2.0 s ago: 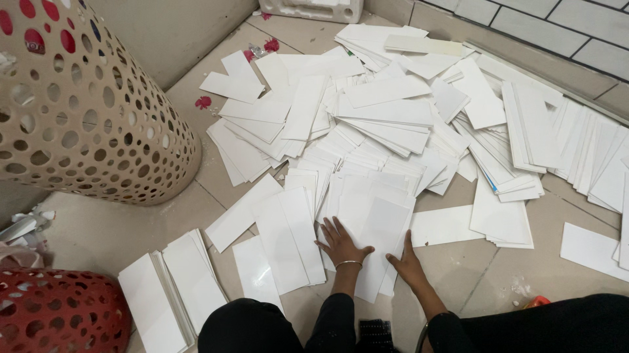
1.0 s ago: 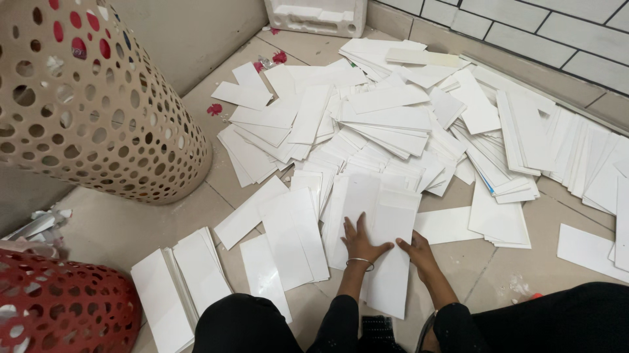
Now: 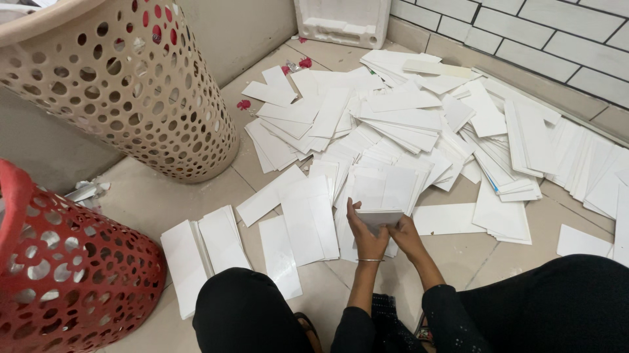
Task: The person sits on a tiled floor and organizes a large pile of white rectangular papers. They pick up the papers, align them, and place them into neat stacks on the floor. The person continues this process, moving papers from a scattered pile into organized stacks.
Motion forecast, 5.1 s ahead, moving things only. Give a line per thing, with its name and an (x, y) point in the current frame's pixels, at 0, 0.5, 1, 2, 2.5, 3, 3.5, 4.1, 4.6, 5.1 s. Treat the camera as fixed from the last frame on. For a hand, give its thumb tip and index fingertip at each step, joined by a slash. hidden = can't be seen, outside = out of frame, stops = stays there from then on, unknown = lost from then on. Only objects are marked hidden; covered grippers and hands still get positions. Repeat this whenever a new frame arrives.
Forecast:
bunch of white rectangular papers: (378, 222) (329, 225) (261, 254) (247, 262) (235, 252) (228, 258) (224, 253) stops
bunch of white rectangular papers: (309, 220) (309, 220) (309, 220) (309, 220) (309, 220) (309, 220) (309, 220) (309, 220) (316, 217) (324, 211)
left hand: (384, 225)/(348, 198) (349, 223)/(290, 213) (260, 251)/(194, 255) (235, 289)/(234, 289) (238, 296)/(231, 300) (229, 291)/(218, 300) (249, 269)/(236, 273) (338, 234)/(327, 231) (324, 223)/(295, 213) (347, 232)/(319, 210)
right hand: (386, 224)/(383, 217) (346, 238)/(341, 223) (282, 272)/(280, 266) (257, 282)/(259, 278) (254, 267)/(257, 265) (220, 251)/(235, 234) (271, 276)/(267, 261) (380, 248)/(381, 225) (374, 250)/(375, 227) (379, 255)/(378, 232)

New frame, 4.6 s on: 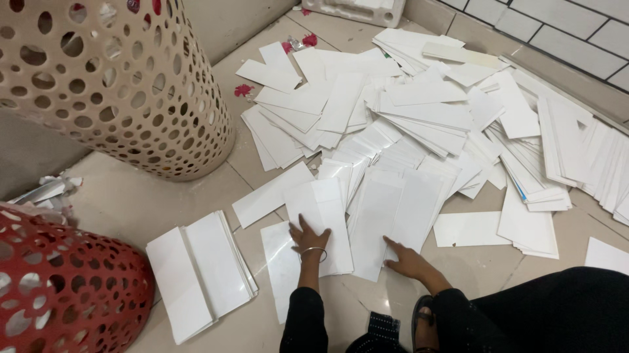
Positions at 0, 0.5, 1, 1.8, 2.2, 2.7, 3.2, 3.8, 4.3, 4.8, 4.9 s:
bunch of white rectangular papers: (320, 224) (330, 219) (348, 224) (378, 237) (389, 219) (337, 245) (334, 263) (312, 269) (247, 270) (200, 274) (206, 273)
left hand: (329, 231)/(296, 218) (356, 242)/(325, 217) (369, 254)/(343, 218) (379, 235)/(367, 222) (382, 232)/(373, 227) (353, 254)/(312, 242) (364, 262)/(303, 262) (321, 272)/(251, 268) (176, 313)/(156, 287) (170, 292)/(154, 271) (170, 289)/(156, 275)
right hand: (386, 264)/(387, 237) (392, 269)/(390, 242) (391, 272)/(390, 244) (390, 257)/(400, 240) (386, 247)/(387, 235) (354, 255)/(347, 244) (347, 260)/(343, 254) (335, 281)/(331, 266) (259, 301)/(260, 291) (222, 291)/(231, 287) (229, 292)/(238, 287)

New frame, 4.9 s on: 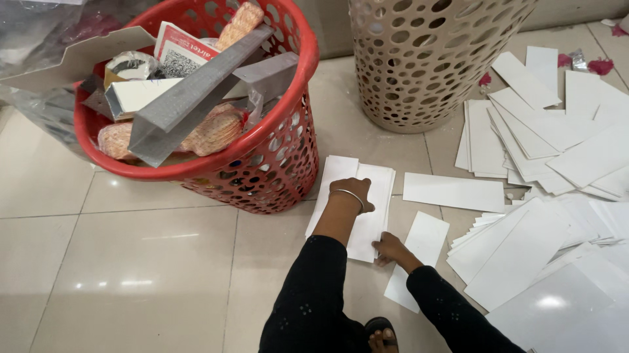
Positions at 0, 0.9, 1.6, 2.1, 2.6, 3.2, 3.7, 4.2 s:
bunch of white rectangular papers: (550, 309) (550, 309) (584, 334) (586, 343) (582, 350) outside outside (598, 352)
left hand: (372, 209)/(363, 189) (509, 269)/(504, 249) outside/(572, 315) outside/(596, 306) (594, 349)/(588, 290) outside/(625, 325) outside outside/(587, 323)
right hand: (372, 240)/(378, 242) (574, 339)/(576, 327) outside outside outside outside outside outside

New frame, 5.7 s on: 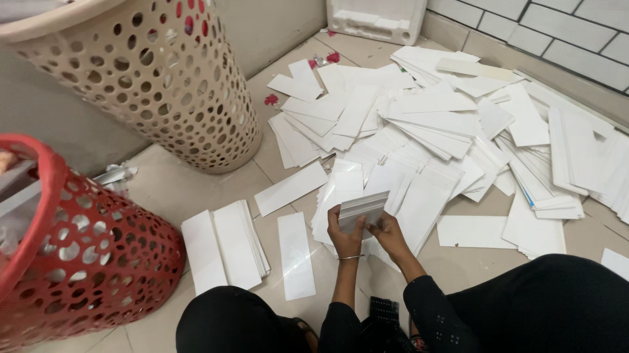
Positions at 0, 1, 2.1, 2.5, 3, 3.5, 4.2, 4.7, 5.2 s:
bunch of white rectangular papers: (362, 213) (330, 240) (271, 219) (263, 251) (257, 253) (252, 246) (242, 248) (230, 247) (236, 246)
left hand: (364, 216)/(346, 207) (354, 231)/(293, 237) (270, 201)/(242, 158) (259, 234)/(220, 234) (266, 254)/(239, 265) (228, 271)/(183, 273) (225, 282)/(181, 280) (234, 283)/(186, 278) (238, 284)/(189, 278)
right hand: (367, 225)/(364, 216) (341, 243)/(340, 236) (279, 275)/(272, 249) (277, 284)/(272, 282) (282, 283)/(289, 285) (263, 266)/(265, 266) (255, 269)/(271, 271) (246, 292)/(223, 257) (252, 293)/(221, 262)

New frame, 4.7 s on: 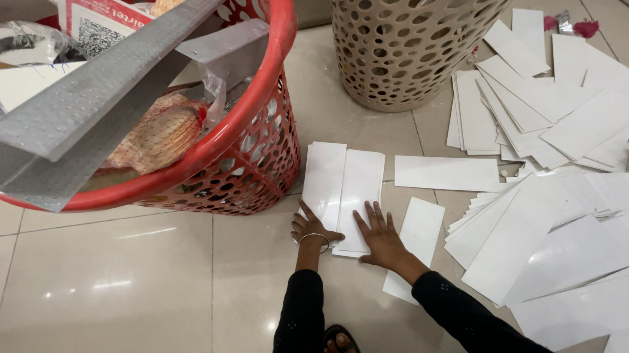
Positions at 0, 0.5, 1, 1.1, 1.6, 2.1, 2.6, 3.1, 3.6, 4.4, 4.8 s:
bunch of white rectangular papers: (361, 201) (363, 201) (361, 197) (361, 197) (361, 202) (359, 205) (361, 183) stops
bunch of white rectangular papers: (575, 316) (575, 316) (575, 316) (575, 316) (575, 316) (575, 316) (575, 316) (575, 316) (575, 316) (611, 309) (619, 317)
left hand: (344, 238)/(298, 201) (346, 241)/(300, 202) (344, 241)/(299, 203) (345, 241)/(299, 202) (345, 245)/(298, 203) (345, 247)/(298, 206) (351, 242)/(324, 208) (495, 275)/(485, 247) (505, 301)/(494, 284) (565, 324)/(598, 293) (588, 335)/(628, 305)
right hand: (361, 262)/(356, 211) (361, 263)/(345, 212) (354, 253)/(347, 209) (352, 230)/(349, 196) (358, 191)/(358, 146) (356, 191)/(358, 149) (411, 248)/(414, 222) (555, 290)/(564, 270) (560, 331)/(582, 318) (587, 335)/(584, 334) (587, 338)/(578, 336)

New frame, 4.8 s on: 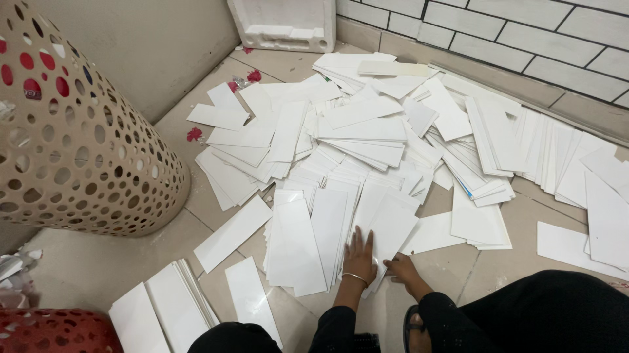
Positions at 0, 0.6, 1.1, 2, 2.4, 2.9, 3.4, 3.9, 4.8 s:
bunch of white rectangular papers: (385, 230) (391, 236) (396, 236) (400, 236) (395, 234) (394, 230) (385, 224) (382, 227) (367, 233)
left hand: (373, 264)/(369, 228) (380, 278)/(370, 239) (382, 273)/(373, 233) (397, 281)/(376, 237) (393, 271)/(372, 231) (389, 274)/(370, 233) (387, 271)/(365, 231) (381, 277)/(358, 233) (366, 255)/(333, 231)
right hand: (384, 260)/(386, 261) (391, 260)/(391, 257) (391, 258)/(393, 255) (393, 265)/(392, 267) (386, 265)/(384, 263) (386, 262)/(388, 265) (394, 253)/(394, 254) (395, 230)/(399, 224) (374, 245)/(371, 236)

